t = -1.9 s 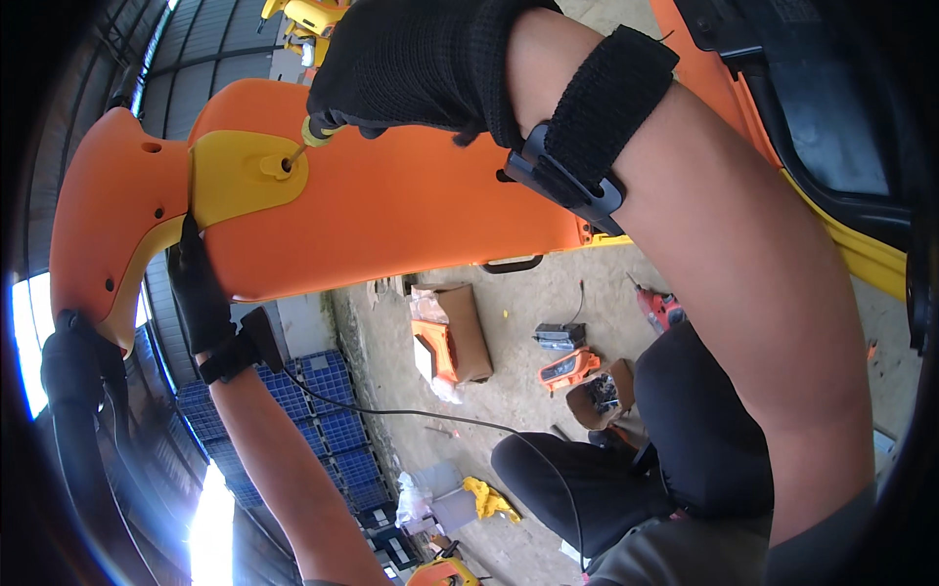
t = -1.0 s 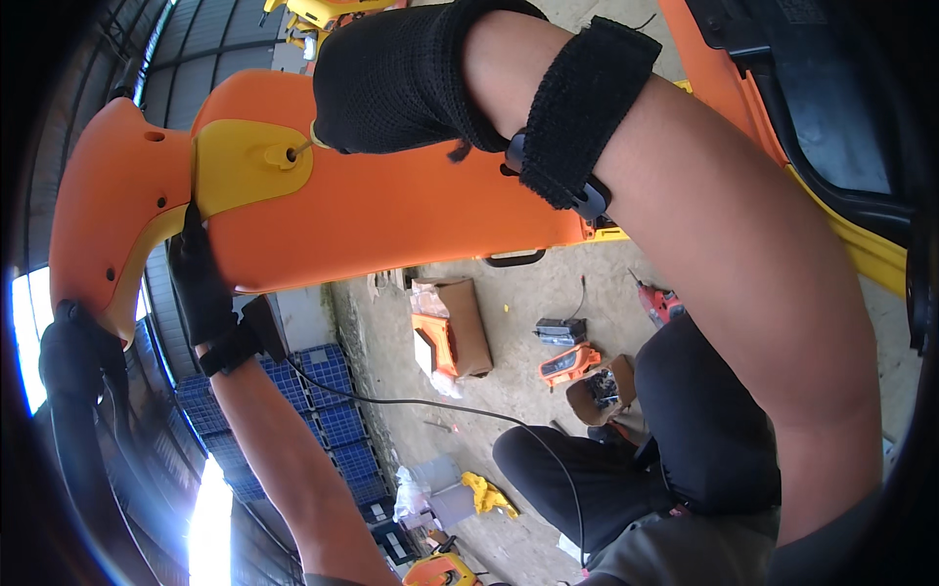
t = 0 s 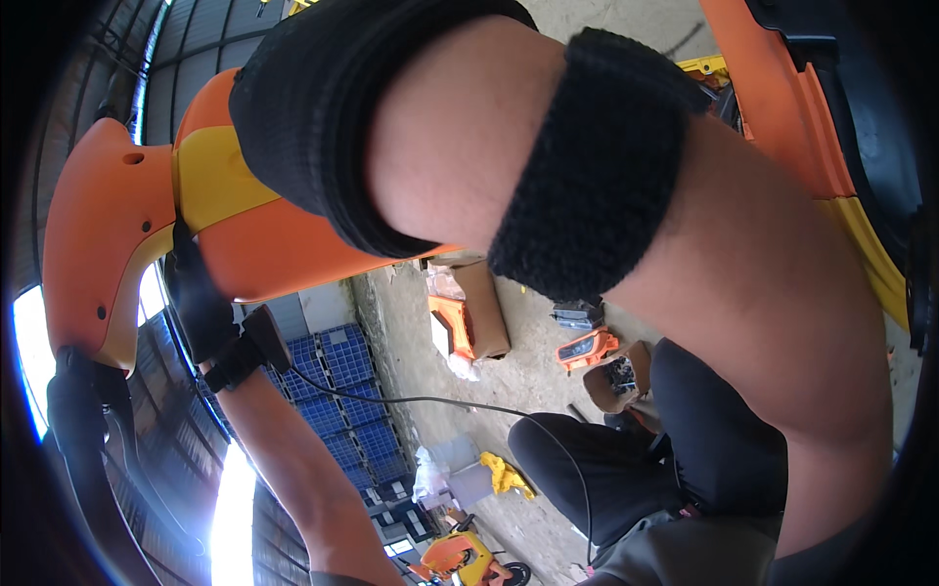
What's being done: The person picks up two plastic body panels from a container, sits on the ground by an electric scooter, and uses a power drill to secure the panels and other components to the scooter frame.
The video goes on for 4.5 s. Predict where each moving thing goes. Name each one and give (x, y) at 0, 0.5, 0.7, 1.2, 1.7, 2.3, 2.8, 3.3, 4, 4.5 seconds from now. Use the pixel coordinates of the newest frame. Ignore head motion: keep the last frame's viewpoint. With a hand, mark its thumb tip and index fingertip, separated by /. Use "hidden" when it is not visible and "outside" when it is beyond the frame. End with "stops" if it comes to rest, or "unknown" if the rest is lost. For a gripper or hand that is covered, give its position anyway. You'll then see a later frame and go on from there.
yellow-green handled screwdriver: hidden hidden hidden (331, 81) (354, 81) (342, 79) (299, 97) (333, 114) (444, 243) (479, 364)
left hand: (197, 230)/(190, 219) (185, 224)/(195, 215) (187, 226)/(194, 215) (187, 209)/(198, 193) (209, 248)/(176, 214) (204, 252)/(171, 224) (203, 241)/(179, 210) (202, 226)/(187, 202) (358, 280)/(338, 266) (436, 377)/(446, 364)
right hand: (326, 140)/(351, 125) (324, 159)/(355, 143) (324, 158)/(358, 144) (361, 58)/(395, 52) (394, 78)/(412, 45) (355, 93)/(362, 44) (322, 103)/(316, 42) (388, 115)/(351, 60) (463, 256)/(481, 225) (500, 373)/(487, 348)

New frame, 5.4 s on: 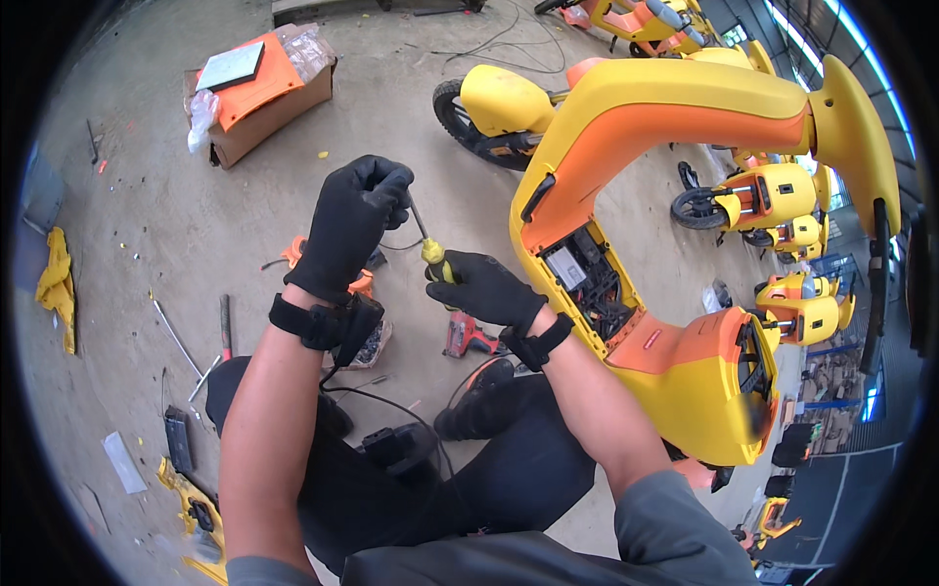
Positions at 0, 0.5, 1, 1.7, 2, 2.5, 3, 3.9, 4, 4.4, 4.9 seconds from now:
yellow-green handled screwdriver: (433, 252) (429, 262) (428, 263) (429, 262) (425, 268) (422, 313) (424, 317) (393, 314) (383, 322) stops
left hand: (403, 174)/(411, 181) (407, 183)/(414, 186) (401, 186)/(406, 194) (395, 187)/(401, 185) (356, 154)/(366, 153) (352, 150)/(363, 150) (357, 153)/(368, 153) (356, 155)/(370, 152) (354, 157)/(369, 152) (364, 157)/(374, 156) (369, 165)/(376, 168)
right hand: (435, 291)/(442, 281) (435, 301)/(437, 279) (434, 300)/(441, 275) (436, 296)/(445, 275) (442, 298)/(445, 280) (428, 318)/(435, 303) (427, 321)/(436, 307) (423, 314)/(420, 298) (431, 305)/(426, 288) (450, 287)/(446, 269) (456, 274)/(456, 258)

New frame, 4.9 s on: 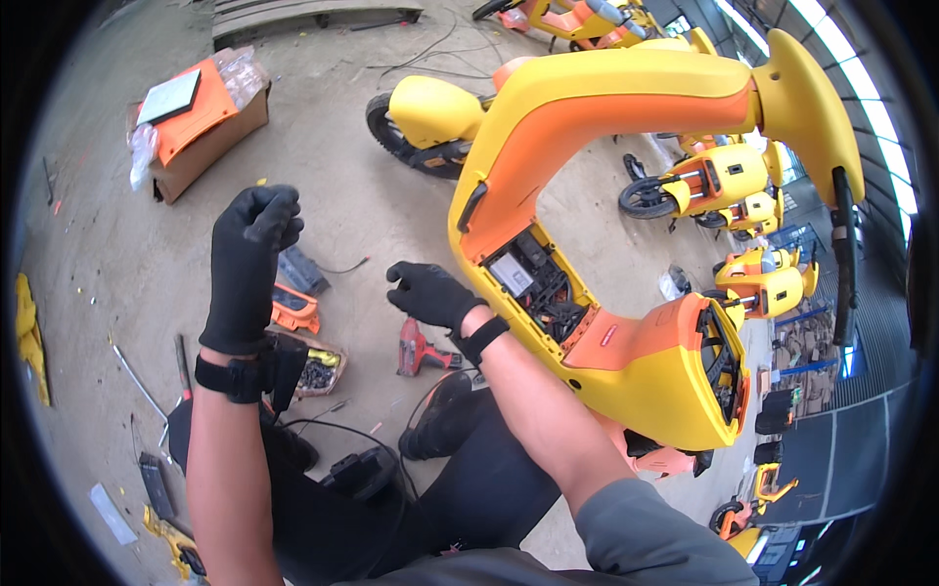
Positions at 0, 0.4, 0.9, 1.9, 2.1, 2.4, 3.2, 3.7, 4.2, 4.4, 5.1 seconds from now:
left hand: (282, 196)/(291, 198) (285, 201)/(291, 206) (289, 204)/(297, 210) (293, 206)/(300, 208) (293, 207)/(303, 209) (296, 208)/(304, 210) (301, 204)/(309, 206) stops

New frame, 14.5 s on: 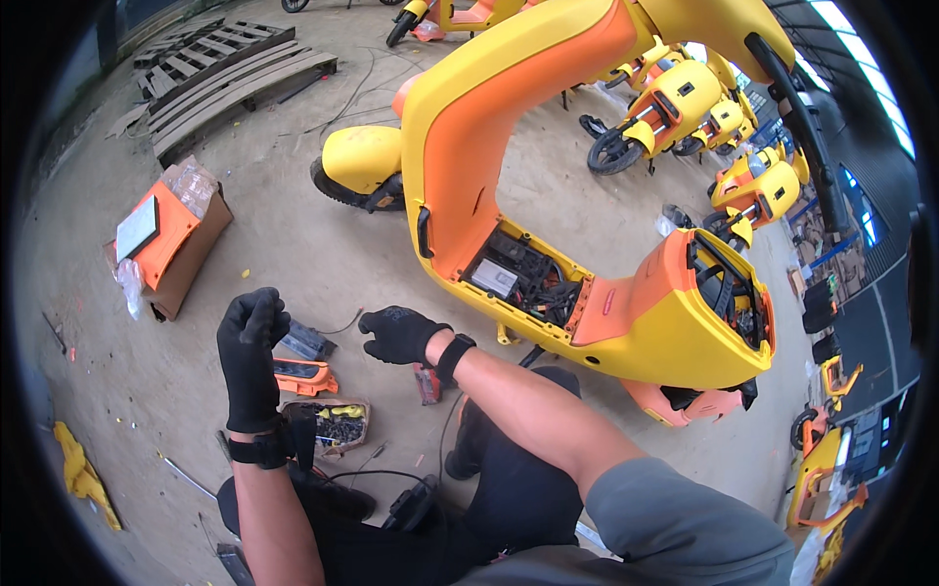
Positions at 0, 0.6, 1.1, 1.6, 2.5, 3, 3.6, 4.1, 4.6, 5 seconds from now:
left hand: (264, 298)/(274, 295) (269, 302)/(275, 300) (271, 305)/(275, 301) (403, 116)/(394, 122) (616, 11)/outside (610, 16)/outside (612, 34)/(596, 6) (605, 31)/(588, 3) (607, 31)/(592, 5) (613, 34)/(595, 9)
right hand: (371, 346)/(370, 333) (383, 339)/(387, 323) (456, 274)/(458, 284) (533, 176)/(528, 190) (577, 98)/(567, 96) (590, 77)/(584, 68) (583, 53)/(595, 53) (593, 54)/(596, 50) (587, 51)/(594, 47) (593, 98)/(584, 95)

